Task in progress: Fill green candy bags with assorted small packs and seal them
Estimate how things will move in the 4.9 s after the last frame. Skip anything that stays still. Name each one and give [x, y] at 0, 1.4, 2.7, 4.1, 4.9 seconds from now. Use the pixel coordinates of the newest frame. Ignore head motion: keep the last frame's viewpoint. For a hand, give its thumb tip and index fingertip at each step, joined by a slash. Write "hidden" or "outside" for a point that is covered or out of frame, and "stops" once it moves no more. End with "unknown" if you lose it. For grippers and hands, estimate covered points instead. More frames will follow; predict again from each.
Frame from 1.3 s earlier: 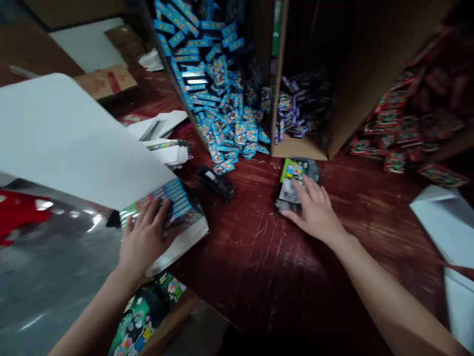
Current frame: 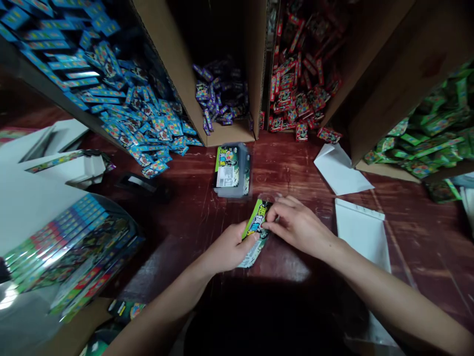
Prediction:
green candy bag: [254, 233] [262, 219] [260, 211] stops
small blue candy pack: hidden hidden hidden [332, 253] [320, 254]
small purple candy pack: hidden hidden [222, 119] [349, 260] [342, 255]
left hand: [260, 234]/[260, 238] [216, 177]/[205, 162] [166, 135]/[170, 126] [327, 269]/[339, 219] [329, 281]/[329, 226]
right hand: [268, 222]/[272, 217] [272, 200]/[272, 197] [224, 127]/[219, 119] [351, 283]/[355, 244] [366, 277]/[375, 227]

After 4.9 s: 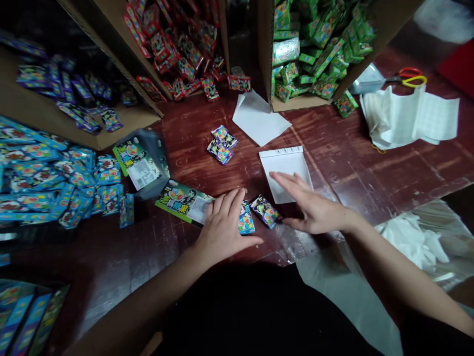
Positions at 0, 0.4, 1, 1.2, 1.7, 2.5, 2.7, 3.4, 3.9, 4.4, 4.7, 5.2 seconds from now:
small blue candy pack: [246, 220] [260, 218] hidden hidden hidden hidden hidden hidden [249, 226] [246, 210] [246, 210] [253, 217]
small red candy pack: hidden hidden hidden hidden [233, 97] [220, 79] [214, 71] [297, 219] [296, 221] [312, 225] [313, 223] [300, 238]
small green candy pack: hidden hidden hidden hidden hidden [316, 115] [318, 105] [334, 203] [346, 222] [342, 225] [345, 229] [323, 231]
left hand: [261, 238]/[247, 190] [263, 226]/[266, 192] [223, 78]/[224, 57] [226, 77]/[226, 57] [219, 91]/[226, 90] unknown
right hand: [285, 221]/[275, 175] [311, 178]/[314, 142] [274, 93]/[282, 78] [277, 86]/[286, 68] [283, 90]/[279, 72] [320, 117]/[314, 110] [322, 112]/[314, 106] [329, 219]/[344, 184] [339, 232]/[339, 207] [338, 245]/[349, 228] [337, 240]/[340, 209] [305, 265]/[309, 220]

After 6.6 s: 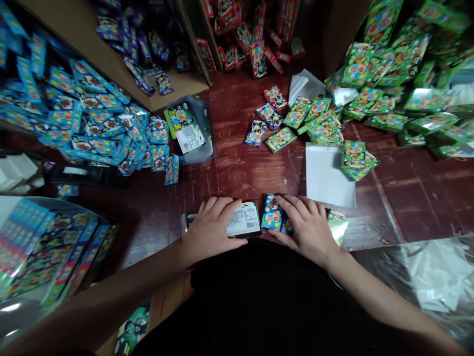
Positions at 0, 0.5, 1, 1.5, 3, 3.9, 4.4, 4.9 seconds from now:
green candy bag: [224, 221] [228, 217] [230, 210] [229, 204] [236, 212] [255, 214] [250, 207] [248, 202]
small purple candy pack: [287, 222] [285, 220] [275, 209] [274, 201] hidden hidden hidden hidden
small red candy pack: hidden hidden hidden hidden [287, 212] [297, 227] [289, 210] hidden
small green candy pack: [338, 226] hidden hidden hidden hidden [318, 233] [311, 196] [300, 198]
left hand: [243, 239]/[241, 201] [244, 237]/[248, 198] [251, 230]/[251, 192] [252, 218]/[247, 184] [256, 231]/[260, 196] [274, 241]/[282, 202] [268, 228]/[270, 188] [266, 222]/[269, 179]
right hand: [275, 231]/[277, 198] [289, 242]/[284, 202] [284, 226]/[276, 195] [281, 217]/[274, 187] [289, 229]/[286, 197] [323, 254]/[324, 220] [311, 219]/[310, 188] [310, 219]/[299, 183]

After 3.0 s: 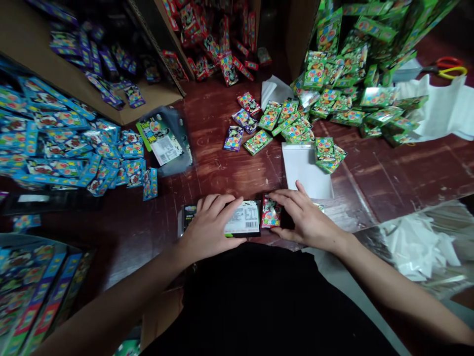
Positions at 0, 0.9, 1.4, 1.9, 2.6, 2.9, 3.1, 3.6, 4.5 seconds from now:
green candy bag: [222, 219] [242, 219] [236, 212] [232, 207] [235, 191] [260, 204] [259, 220] [257, 218] [258, 214]
small red candy pack: [271, 212] [282, 225] [273, 209] hidden hidden hidden hidden hidden hidden
small green candy pack: hidden [301, 228] [288, 193] [278, 197] [267, 173] [263, 154] hidden hidden hidden
left hand: [243, 235]/[243, 200] [262, 242]/[264, 203] [254, 231]/[251, 191] [252, 224]/[249, 182] [256, 205]/[243, 163] [258, 184]/[241, 156] [257, 198]/[249, 177] [243, 179]/[244, 169] [257, 178]/[257, 180]
right hand: [274, 229]/[267, 197] [307, 247]/[305, 214] [292, 216]/[286, 186] [290, 216]/[275, 183] [276, 204]/[268, 166] [275, 177]/[276, 156] [272, 193]/[268, 180] [275, 189]/[274, 180] [289, 169]/[284, 169]

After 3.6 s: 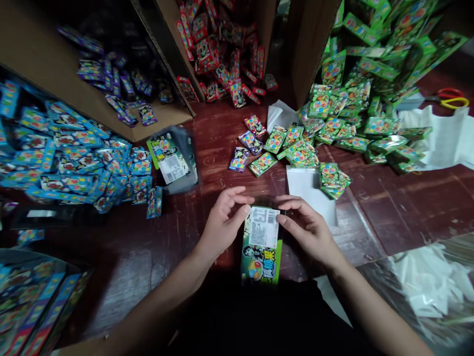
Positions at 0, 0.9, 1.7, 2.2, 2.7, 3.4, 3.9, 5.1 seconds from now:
green candy bag: [261, 245] [262, 240] [263, 233] [263, 233] [263, 233] [263, 233] [261, 241] [245, 203]
white sticker sheet: [311, 194] [311, 194] [318, 211] [311, 212] stops
left hand: [249, 207]/[250, 196] [263, 206]/[263, 206] [305, 175]/[305, 148] [303, 184]/[310, 158] [302, 185]/[310, 154] [303, 183]/[310, 154] [257, 209]/[264, 203] [214, 218]/[196, 197]
right hand: [281, 220]/[280, 209] [295, 199]/[290, 198] [319, 182]/[323, 165] [327, 177]/[322, 179] [322, 176]/[312, 160] [339, 183]/[336, 155] [285, 203]/[279, 178] [281, 203]/[311, 169]

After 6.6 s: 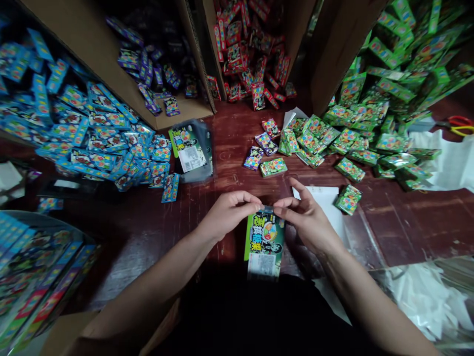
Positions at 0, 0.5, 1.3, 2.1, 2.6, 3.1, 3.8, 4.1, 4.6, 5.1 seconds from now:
green candy bag: [264, 243] [269, 247] [167, 253] [109, 284] stops
green candy bag: [187, 148] [187, 148] [187, 148] [187, 148] [195, 184] [234, 229] [239, 219] [241, 227] stops
small blue candy pack: [170, 188] [170, 188] [170, 188] [168, 188] [168, 191] [167, 193] [167, 193] [168, 195] [231, 194] [266, 213]
small purple candy pack: [254, 157] [254, 157] [254, 157] [254, 157] [254, 157] [254, 157] [254, 157] [253, 162] [256, 163] [288, 205]
left hand: [261, 209]/[261, 209] [266, 223]/[267, 217] [162, 220]/[168, 211] [160, 196]/[167, 188] [175, 176]/[182, 173] [242, 223]/[250, 208] [222, 214]/[208, 194] [163, 208]/[165, 173] [232, 208]/[236, 173] [267, 223]/[276, 195]
right hand: [276, 209]/[288, 180] [293, 223]/[290, 206] [204, 208]/[195, 188] [198, 194]/[191, 173] [222, 216]/[203, 209] [246, 201]/[249, 196] [242, 208]/[249, 207] [243, 175]/[250, 150] [253, 178]/[256, 146] [294, 221]/[292, 198]

